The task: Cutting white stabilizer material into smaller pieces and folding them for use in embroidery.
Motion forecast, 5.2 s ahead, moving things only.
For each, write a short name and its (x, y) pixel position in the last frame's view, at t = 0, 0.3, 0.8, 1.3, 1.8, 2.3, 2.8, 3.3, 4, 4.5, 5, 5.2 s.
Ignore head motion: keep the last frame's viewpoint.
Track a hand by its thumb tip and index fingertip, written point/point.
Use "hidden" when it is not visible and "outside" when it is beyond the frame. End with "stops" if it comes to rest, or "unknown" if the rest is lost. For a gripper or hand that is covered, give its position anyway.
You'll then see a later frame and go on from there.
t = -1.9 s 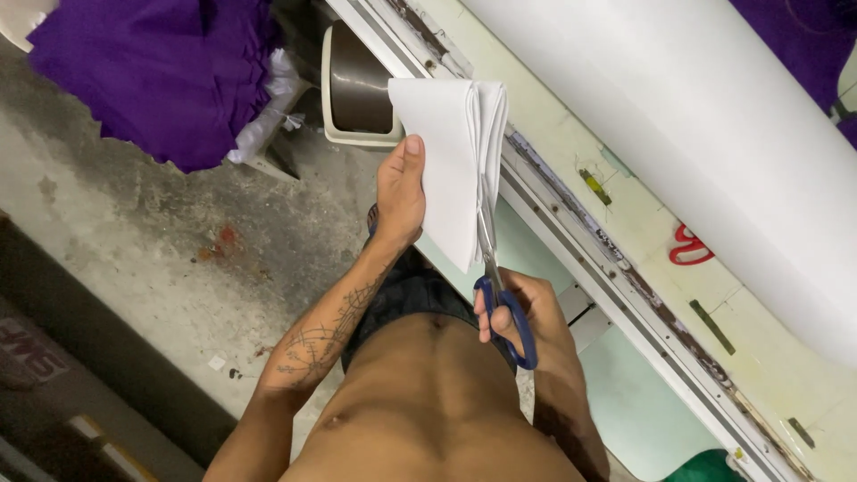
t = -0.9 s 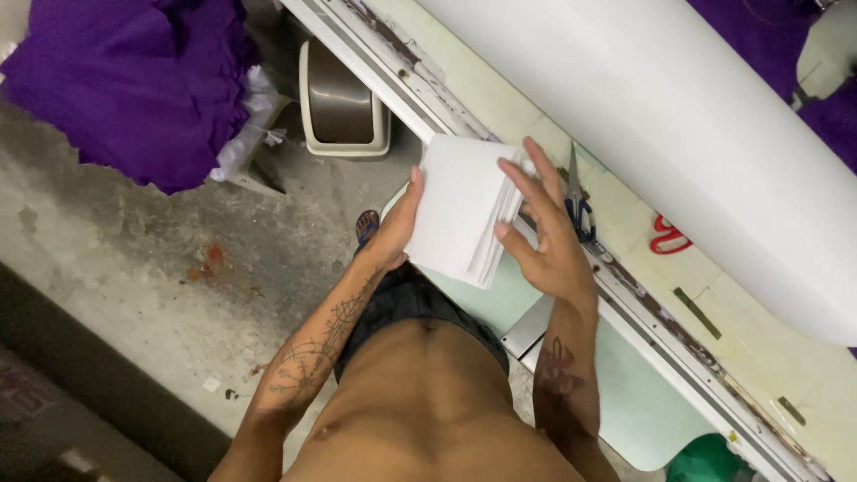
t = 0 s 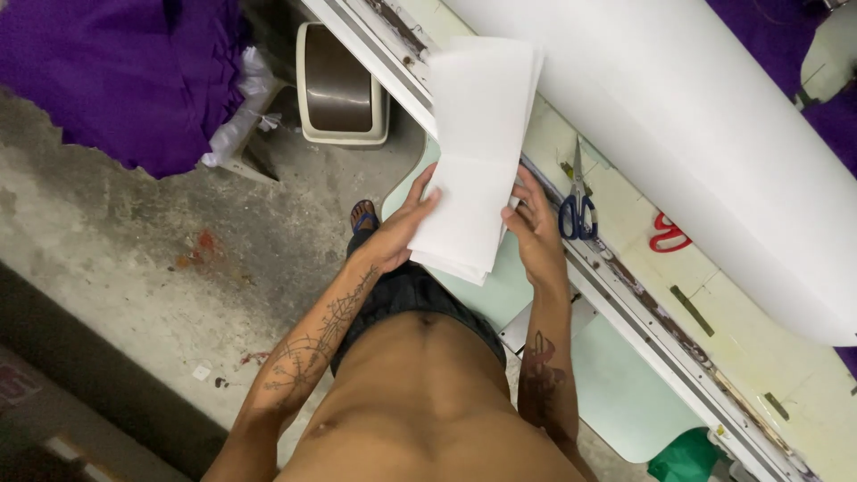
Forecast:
stack of white stabilizer sheets: (477, 161) (481, 160) (495, 168) (489, 184) (474, 186) (438, 201) (415, 212) (442, 160) (430, 206) (428, 203) (430, 211) (433, 216)
left hand: (438, 186)/(435, 163) (443, 214)/(426, 162) (423, 194)/(439, 169) (418, 271)/(427, 192) (417, 242)/(422, 225) (393, 144)/(390, 164) (427, 143)/(421, 172) (414, 194)/(435, 145) (434, 181)/(454, 150) (437, 177)/(445, 145) (427, 163)/(445, 154) (418, 158)/(427, 158)
right hand: (508, 209)/(522, 168) (503, 202)/(518, 177) (517, 190)/(513, 184) (513, 183)/(503, 180) (508, 175)/(506, 171) (504, 183)/(516, 166) (457, 172)/(459, 189) (519, 122)/(530, 18) (489, 122)/(479, 73) (491, 121)/(477, 89) (488, 144)/(471, 125) (487, 151)/(566, 18)

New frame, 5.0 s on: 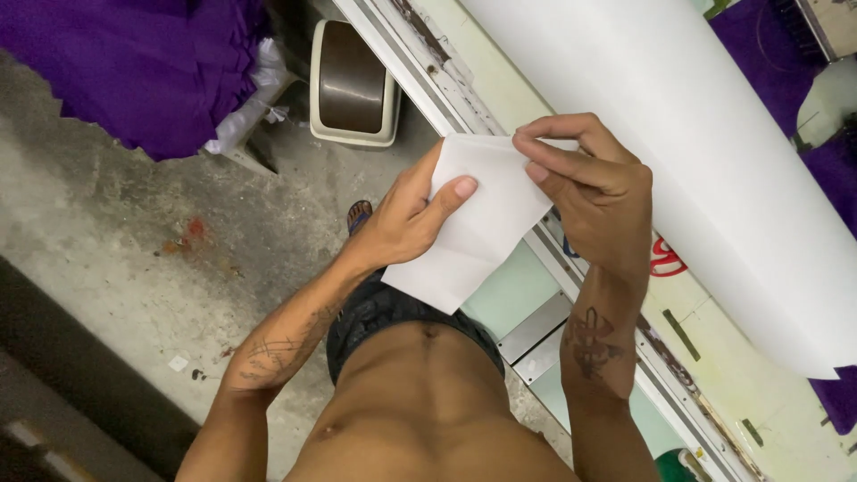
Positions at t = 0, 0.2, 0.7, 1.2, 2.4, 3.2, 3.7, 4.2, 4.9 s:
stack of white stabilizer sheets: (469, 221) (472, 226) (415, 155) (466, 240) (487, 239) (481, 225) (513, 217) (550, 228) (559, 248)
left hand: (473, 174)/(488, 167) (463, 168)/(469, 169) (325, 86)/(326, 51) (455, 239)/(457, 229) (500, 245)/(499, 226) (452, 142)/(476, 166) (492, 111)/(505, 111) (536, 187)/(536, 207) (545, 205)/(548, 231)
right hand: (531, 161)/(518, 141) (534, 169)/(623, 50) (476, 232)/(508, 240) (514, 228)/(504, 201) (536, 213)/(556, 184) (540, 216)/(562, 233) (701, 337)/(721, 331) (616, 208)/(635, 214) (624, 216)/(662, 216)

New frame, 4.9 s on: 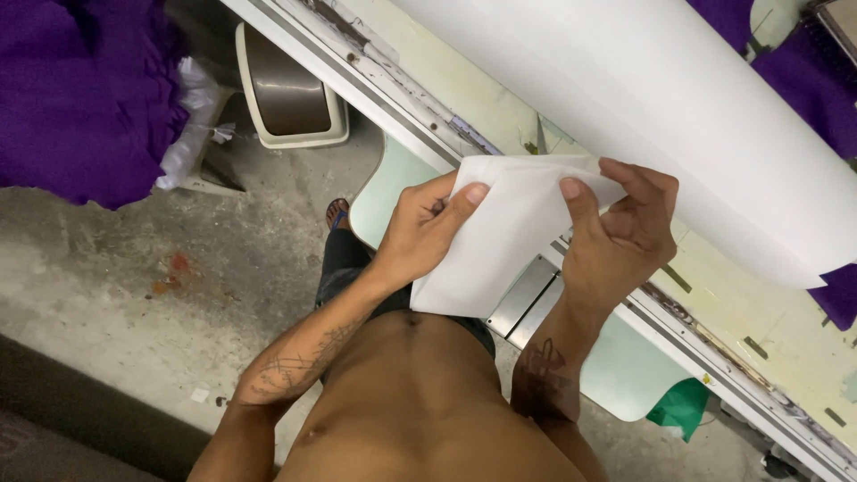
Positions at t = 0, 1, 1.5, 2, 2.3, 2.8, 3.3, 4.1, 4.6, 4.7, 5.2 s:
stack of white stabilizer sheets: (506, 228) (502, 240) (502, 243) (487, 249) (489, 254) (494, 246) (489, 245) (481, 242) stops
left hand: (481, 187)/(491, 213) (472, 212)/(493, 229) (484, 224)/(490, 243) (454, 218)/(491, 204) (458, 220)/(490, 231) (473, 245)/(488, 223) (466, 237)/(478, 231) (457, 229)/(472, 225) (470, 238)/(486, 220) (473, 238)/(489, 220) (457, 232)/(476, 222)
right hand: (567, 179)/(604, 172) (556, 210)/(571, 208) (530, 217)/(542, 192) (534, 225)/(541, 220) (542, 228)/(550, 222) (532, 222)/(542, 215) (527, 217)/(534, 216) (506, 202)/(499, 203) (508, 217)/(513, 219) (515, 218)/(520, 219) (500, 217)/(531, 189)

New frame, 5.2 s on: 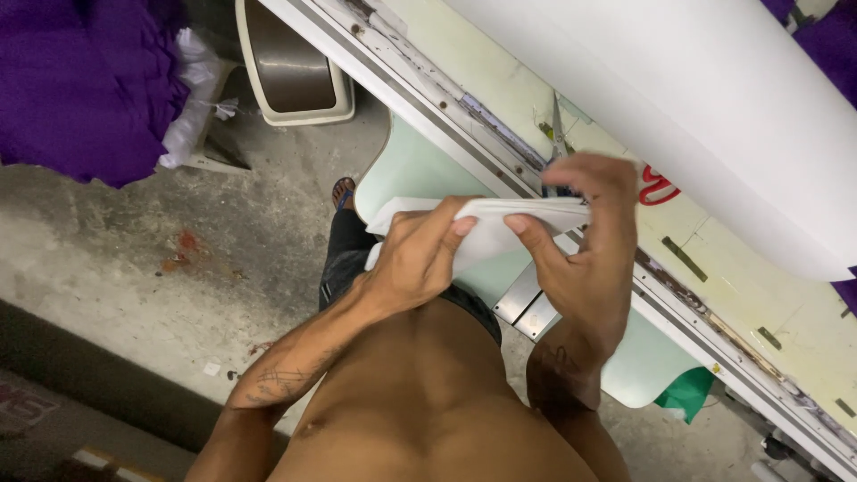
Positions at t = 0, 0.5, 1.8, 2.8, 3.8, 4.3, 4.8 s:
stack of white stabilizer sheets: (490, 230) (475, 210) (559, 162) (488, 238) (509, 242) (548, 243) (451, 208)
left hand: (465, 221)/(485, 210) (412, 167)/(435, 180) (452, 223)/(440, 204) (441, 176)/(460, 166) (462, 210)/(477, 173) (460, 246)/(445, 246) (433, 178)/(427, 197)
right hand: (511, 206)/(546, 176) (492, 192)/(495, 172) (635, 143)/(634, 141) (525, 278)/(516, 284) (551, 277)/(542, 286) (611, 260)/(625, 259) (506, 192)/(519, 188)

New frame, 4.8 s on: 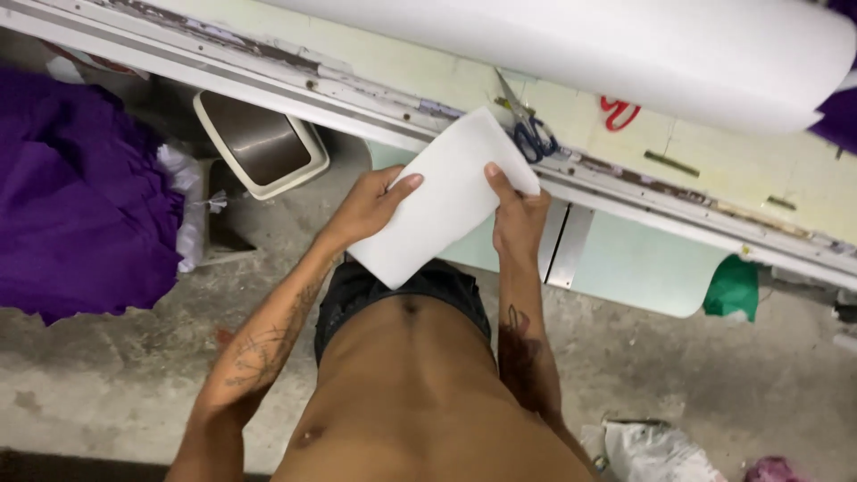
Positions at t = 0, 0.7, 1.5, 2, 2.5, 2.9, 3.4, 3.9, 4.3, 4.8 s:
stack of white stabilizer sheets: (445, 197) (425, 166) (171, 132) (140, 110) (114, 128) (125, 137) (169, 173) (177, 198) (191, 180) (219, 101)
blue-handled scissors: (524, 120) (516, 132) (505, 150) (394, 235) (422, 206) (451, 193) (476, 191) (482, 193) (497, 182) (416, 258)
left hand: (419, 178)/(421, 196) (417, 240)/(426, 218) (216, 107)/(251, 125) (226, 82)/(258, 80) (260, 102)/(317, 126) (286, 120)/(354, 154) (344, 152)/(386, 181) (352, 173)/(383, 197) (354, 175)/(379, 197) (250, 90)/(284, 115)
right hand: (484, 164)/(494, 158) (451, 88)/(449, 61) (506, 173)/(510, 170) (433, 274)/(372, 273) (480, 246)/(382, 242) (501, 234)/(420, 254) (530, 243)/(438, 252) (537, 244)/(450, 257) (538, 229)/(464, 243) (453, 306)/(386, 297)

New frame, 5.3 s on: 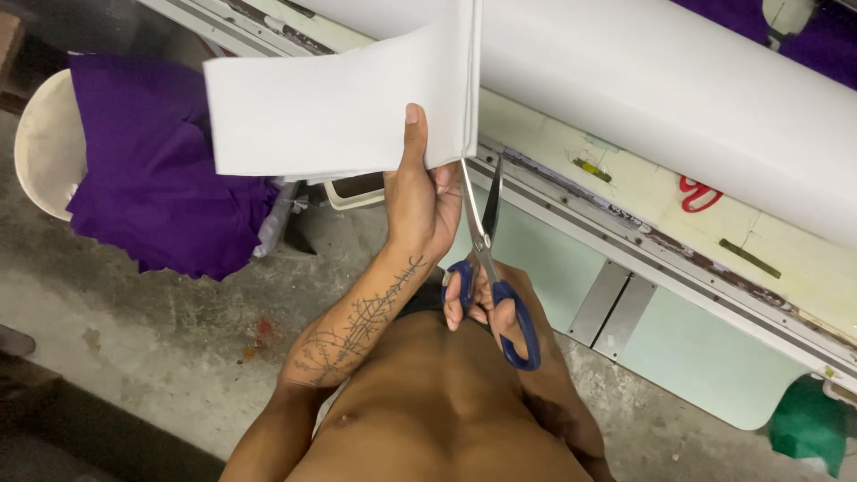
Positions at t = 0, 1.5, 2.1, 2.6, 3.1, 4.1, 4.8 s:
stack of white stabilizer sheets: (351, 107) (358, 141) (472, 169) (419, 204) (398, 229) (395, 269) (404, 306)
blue-handled scissors: (485, 261) (583, 234) (587, 194) (518, 250) (565, 357) (515, 309) (503, 303)
left hand: (412, 108)/(429, 129) (443, 169)/(466, 200) (486, 241)/(509, 218) (431, 182)/(441, 145) (392, 203)/(415, 198) (410, 253)/(353, 239) (420, 287)/(377, 292)
right hand: (505, 305)/(441, 294) (595, 284)/(527, 284) (512, 212)/(538, 205) (487, 234)/(507, 233) (570, 397)/(556, 373) (513, 348)/(538, 352) (507, 350)/(530, 351)

